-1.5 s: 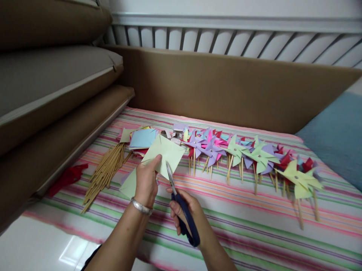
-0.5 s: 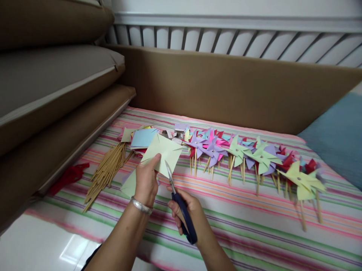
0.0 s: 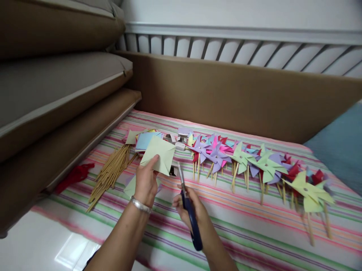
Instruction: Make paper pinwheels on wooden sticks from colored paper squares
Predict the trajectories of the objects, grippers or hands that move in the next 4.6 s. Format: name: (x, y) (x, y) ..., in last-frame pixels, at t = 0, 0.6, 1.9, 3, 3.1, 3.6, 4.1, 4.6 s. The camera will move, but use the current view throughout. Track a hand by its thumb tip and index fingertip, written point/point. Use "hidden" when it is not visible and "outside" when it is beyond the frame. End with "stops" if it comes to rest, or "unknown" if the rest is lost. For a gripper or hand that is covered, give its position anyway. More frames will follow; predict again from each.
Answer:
navy-handled scissors: (187, 203) (213, 191) (204, 197) (215, 207) (215, 205) (213, 205) (207, 200) (203, 199)
light green paper square: (158, 155) (196, 178) (142, 169) (152, 187) (152, 184) (143, 186) stops
light blue paper square: (147, 139) (147, 139) (147, 139) (147, 139) (147, 139) (147, 139) (155, 140) (155, 140)
left hand: (162, 155)/(158, 152) (187, 171)/(188, 170) (139, 169)/(137, 161) (156, 199)/(145, 168) (157, 196)/(146, 166) unknown
right hand: (177, 195)/(177, 186) (201, 190)/(203, 179) (204, 192)/(192, 184) (213, 202)/(201, 192) (214, 201)/(202, 191) (211, 198)/(199, 188) (204, 195)/(194, 186) (200, 195)/(191, 187)

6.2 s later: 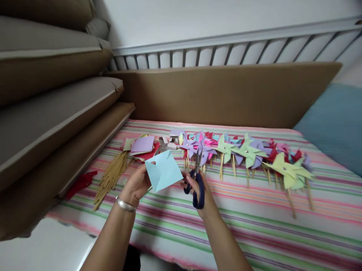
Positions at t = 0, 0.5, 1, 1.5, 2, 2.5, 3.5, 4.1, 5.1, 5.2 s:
navy-handled scissors: (197, 175) (197, 175) (191, 176) (182, 188) (196, 178) (197, 176) (192, 178) (188, 180) stops
light blue paper square: (163, 170) (176, 168) (168, 165) (153, 158) (171, 179) (159, 176) (140, 184) stops
lavender paper square: (143, 145) (143, 145) (143, 145) (143, 145) (143, 145) (143, 145) (143, 145) (147, 143) (136, 133) (129, 127)
left hand: (153, 160)/(161, 161) (167, 161)/(176, 164) (170, 166)/(170, 166) (155, 160)/(155, 159) (170, 178)/(171, 178) (156, 175)/(157, 175) unknown
right hand: (188, 176)/(190, 168) (187, 174)/(193, 166) (181, 176)/(187, 167) (174, 186)/(176, 176) (184, 178)/(190, 168) (185, 177)/(192, 168) (183, 179)/(187, 169) (179, 179)/(184, 170) (175, 182)/(180, 173) (176, 181)/(181, 172)

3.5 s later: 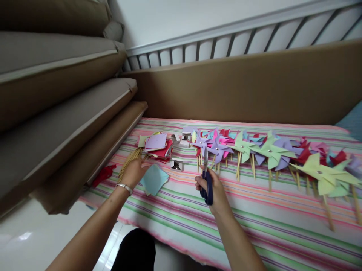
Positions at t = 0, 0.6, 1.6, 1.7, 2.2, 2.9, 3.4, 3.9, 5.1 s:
navy-handled scissors: (206, 175) (201, 177) (199, 179) (200, 178) (197, 183) (192, 192) stops
lavender paper square: (156, 142) (160, 139) (150, 131) (143, 124) (162, 150) (165, 155) (165, 157) (165, 156) (160, 151)
right hand: (196, 175)/(200, 166) (192, 176)/(196, 167) (188, 178)/(193, 169) (189, 177)/(194, 169) (188, 182)/(189, 171) (186, 193)/(183, 189) (181, 196)/(180, 191) (181, 199)/(180, 192) (182, 198)/(180, 186)

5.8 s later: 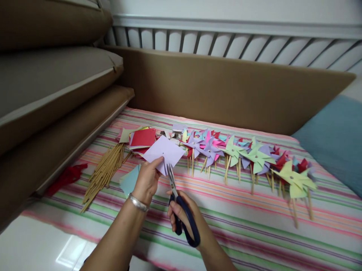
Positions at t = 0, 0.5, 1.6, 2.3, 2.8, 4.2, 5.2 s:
navy-handled scissors: (178, 202) (180, 201) (181, 199) (201, 188) (213, 186) (181, 201) (180, 203)
lavender paper square: (164, 154) (164, 153) (167, 154) (174, 158) (189, 176) (168, 156) (162, 153)
left hand: (166, 157)/(163, 152) (166, 157)/(164, 154) (169, 158)/(167, 154) (173, 161)/(173, 156) (181, 166)/(183, 165) (162, 156)/(160, 153) (157, 153)/(154, 151)
right hand: (170, 199)/(167, 193) (172, 200)/(169, 193) (172, 198)/(170, 191) (188, 187)/(194, 173) (200, 187)/(202, 174) (173, 198)/(170, 193) (169, 201)/(169, 191)

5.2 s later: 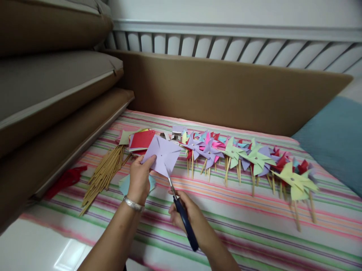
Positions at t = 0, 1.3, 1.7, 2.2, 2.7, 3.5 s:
navy-handled scissors: (179, 205) (179, 206) (176, 205) (176, 203) (175, 202) (173, 213)
lavender paper square: (162, 155) (162, 155) (165, 157) (166, 157) (166, 157) (153, 157)
left hand: (157, 155)/(153, 153) (160, 158)/(157, 156) (163, 159)/(160, 157) (164, 160)/(161, 158) (163, 160)/(160, 159) (150, 157)/(147, 155)
right hand: (168, 204)/(168, 194) (174, 201)/(168, 194) (168, 201)/(165, 197) (167, 199)/(166, 193) (167, 199)/(165, 192) (161, 212)/(163, 195)

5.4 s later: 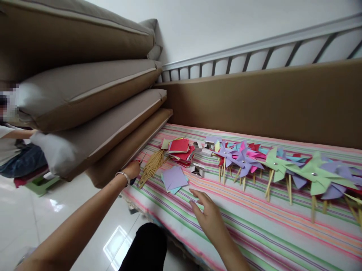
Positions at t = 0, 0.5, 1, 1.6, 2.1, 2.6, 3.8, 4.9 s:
lavender paper square: (174, 178) (174, 178) (174, 178) (174, 178) (174, 178) (174, 178) (174, 178) (185, 181)
right hand: (193, 200)/(190, 189) (194, 199)/(189, 189) (196, 198)/(192, 189) (199, 193)/(195, 185) (207, 192)/(204, 186) (207, 191)/(203, 186) (195, 180)/(192, 179) (198, 174)/(195, 171)

